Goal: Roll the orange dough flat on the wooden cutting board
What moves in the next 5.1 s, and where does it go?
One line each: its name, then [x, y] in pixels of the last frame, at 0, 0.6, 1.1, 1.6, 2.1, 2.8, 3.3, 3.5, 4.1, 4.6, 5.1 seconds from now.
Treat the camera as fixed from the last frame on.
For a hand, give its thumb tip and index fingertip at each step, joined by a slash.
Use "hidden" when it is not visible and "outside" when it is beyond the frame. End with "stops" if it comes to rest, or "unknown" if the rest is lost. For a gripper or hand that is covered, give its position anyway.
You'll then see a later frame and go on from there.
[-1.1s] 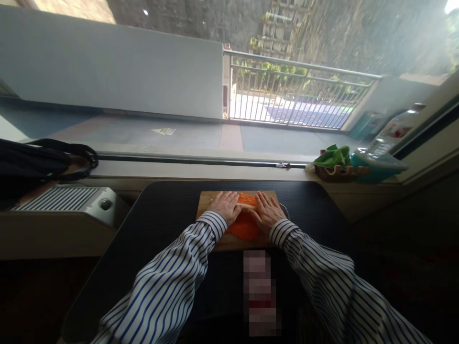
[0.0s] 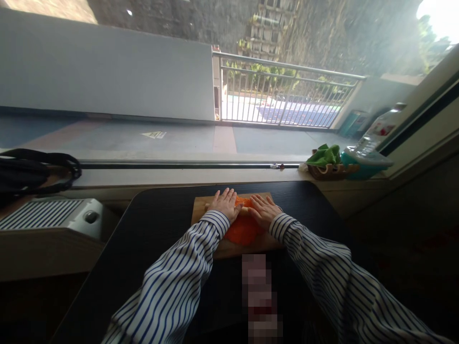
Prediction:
wooden rolling pin: [243, 209] [245, 210] [243, 216] [244, 220] [244, 207] [244, 212] [244, 220] [243, 224] [243, 218] [244, 226] [244, 232]
left hand: [242, 203]/[236, 193] [243, 200]/[237, 192] [243, 215]/[238, 203] [244, 225]/[239, 209] [244, 196]/[237, 188] [248, 208]/[240, 195] [247, 226]/[241, 211] [247, 235]/[241, 216] [248, 222]/[240, 207] [249, 241]/[242, 219] [249, 257]/[242, 230]
right hand: [249, 209]/[250, 199] [252, 199]/[254, 191] [253, 216]/[256, 201] [254, 231]/[256, 211] unknown

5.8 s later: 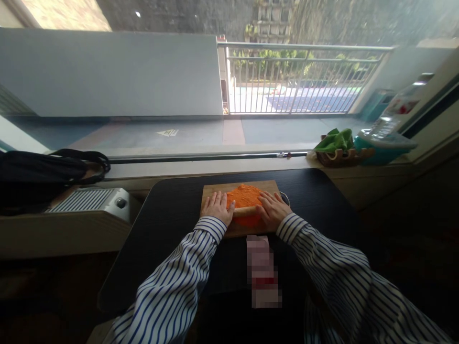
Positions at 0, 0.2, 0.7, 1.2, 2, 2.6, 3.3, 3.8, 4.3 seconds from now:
wooden rolling pin: [243, 211] [244, 211] [245, 215] [249, 220] [246, 214] [249, 221] [243, 220] [234, 219] [231, 217]
left hand: [234, 202]/[225, 193] [233, 203]/[226, 193] [236, 211]/[228, 200] [242, 223]/[233, 209] [242, 212]/[227, 199] [250, 228]/[236, 211] [232, 230]/[232, 219] [228, 224]/[224, 215] [219, 215]/[211, 205]
right hand: [257, 206]/[257, 198] [253, 196]/[256, 188] [254, 202]/[255, 191] [262, 213]/[262, 199] [251, 198]/[250, 188] [261, 213]/[260, 199] [256, 219]/[253, 210] [241, 204]/[240, 195] [233, 197]/[232, 189]

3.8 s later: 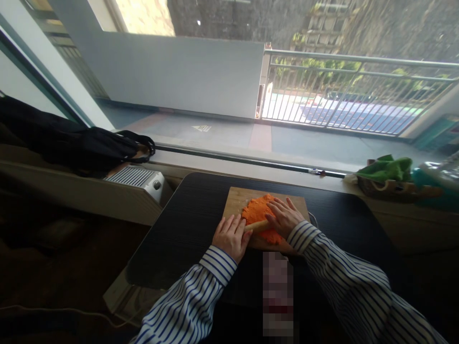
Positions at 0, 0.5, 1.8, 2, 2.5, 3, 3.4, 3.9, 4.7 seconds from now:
wooden rolling pin: [255, 227] [253, 224] [249, 217] [251, 221] [249, 218] [248, 217] [249, 215] [249, 209] [250, 210]
left hand: [249, 231]/[246, 220] [242, 219]/[235, 206] [237, 202]/[231, 191] [239, 211]/[233, 198] [238, 203]/[234, 190] [238, 203]/[236, 190] [241, 199]/[233, 187] [241, 187]/[237, 178] [244, 193]/[240, 183]
right hand: [266, 214]/[265, 204] [259, 204]/[258, 196] [255, 192]/[258, 183] [258, 199]/[260, 191] [254, 203]/[255, 193] [254, 206]/[257, 196] [258, 203]/[258, 194] [259, 191]/[258, 184] [258, 199]/[258, 192]

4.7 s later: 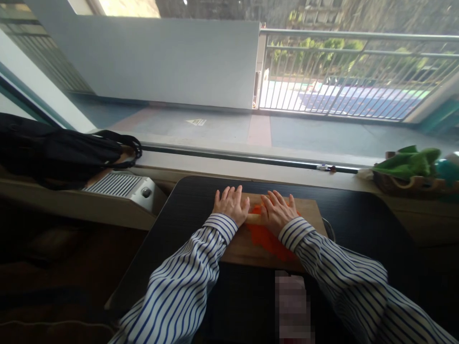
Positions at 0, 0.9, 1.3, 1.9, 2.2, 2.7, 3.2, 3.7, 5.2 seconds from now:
wooden rolling pin: [254, 219] [255, 225] [255, 213] [257, 219] [258, 215] [260, 209] [258, 215] [261, 206] [261, 208]
left hand: [247, 199]/[241, 186] [248, 209]/[242, 194] [250, 192]/[244, 180] [249, 202]/[243, 189] [249, 196]/[244, 185] [258, 184]/[251, 173] [253, 193]/[249, 182] [262, 179]/[254, 170] [262, 187]/[254, 177]
right hand: [263, 206]/[262, 196] [262, 217]/[264, 205] [264, 198]/[266, 189] [265, 211]/[270, 201] [267, 207]/[269, 197] [272, 194]/[274, 186] [266, 208]/[269, 198] [273, 191]/[275, 185] [270, 198]/[272, 192]

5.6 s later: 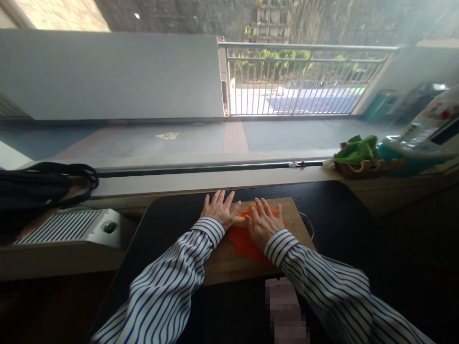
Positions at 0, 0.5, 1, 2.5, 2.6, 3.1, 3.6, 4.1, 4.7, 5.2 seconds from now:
wooden rolling pin: [242, 222] [244, 214] [242, 226] [241, 235] [239, 232] [233, 226] [238, 239] [242, 247] [233, 226] [235, 230]
left hand: [239, 204]/[232, 193] [243, 188]/[234, 181] [240, 210]/[231, 199] [228, 238]/[223, 226] [226, 233]/[220, 222] [218, 214]/[212, 207] [229, 234]/[219, 219] [234, 250]/[224, 231] [218, 212]/[211, 204] [222, 223]/[216, 212]
right hand: [247, 217]/[250, 205] [251, 199]/[252, 191] [246, 223]/[247, 208] [236, 231]/[236, 217] [233, 228]/[232, 213] [225, 208]/[224, 199] [232, 231]/[231, 213] [241, 247]/[235, 226] [228, 207]/[227, 197] [231, 219]/[229, 206]

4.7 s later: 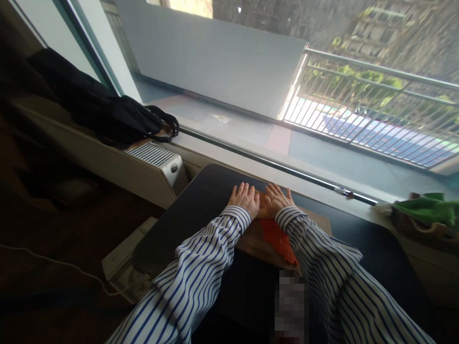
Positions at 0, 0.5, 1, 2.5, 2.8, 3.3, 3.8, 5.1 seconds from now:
wooden rolling pin: [263, 213] [265, 217] [268, 233] [266, 219] [268, 227] [269, 234] [269, 244] [283, 207]
left hand: [258, 195]/[252, 186] [259, 205]/[255, 194] [262, 231]/[255, 213] [263, 209]/[254, 195] [264, 221]/[256, 202] [263, 240]/[257, 218] [253, 246]/[258, 234] [280, 197]/[274, 187]
right hand: [267, 196]/[266, 187] [266, 206]/[266, 195] [271, 235]/[273, 215] [275, 206]/[277, 195] [277, 217]/[279, 203] [279, 238]/[283, 218] [287, 257]/[283, 235] [296, 199]/[294, 194]

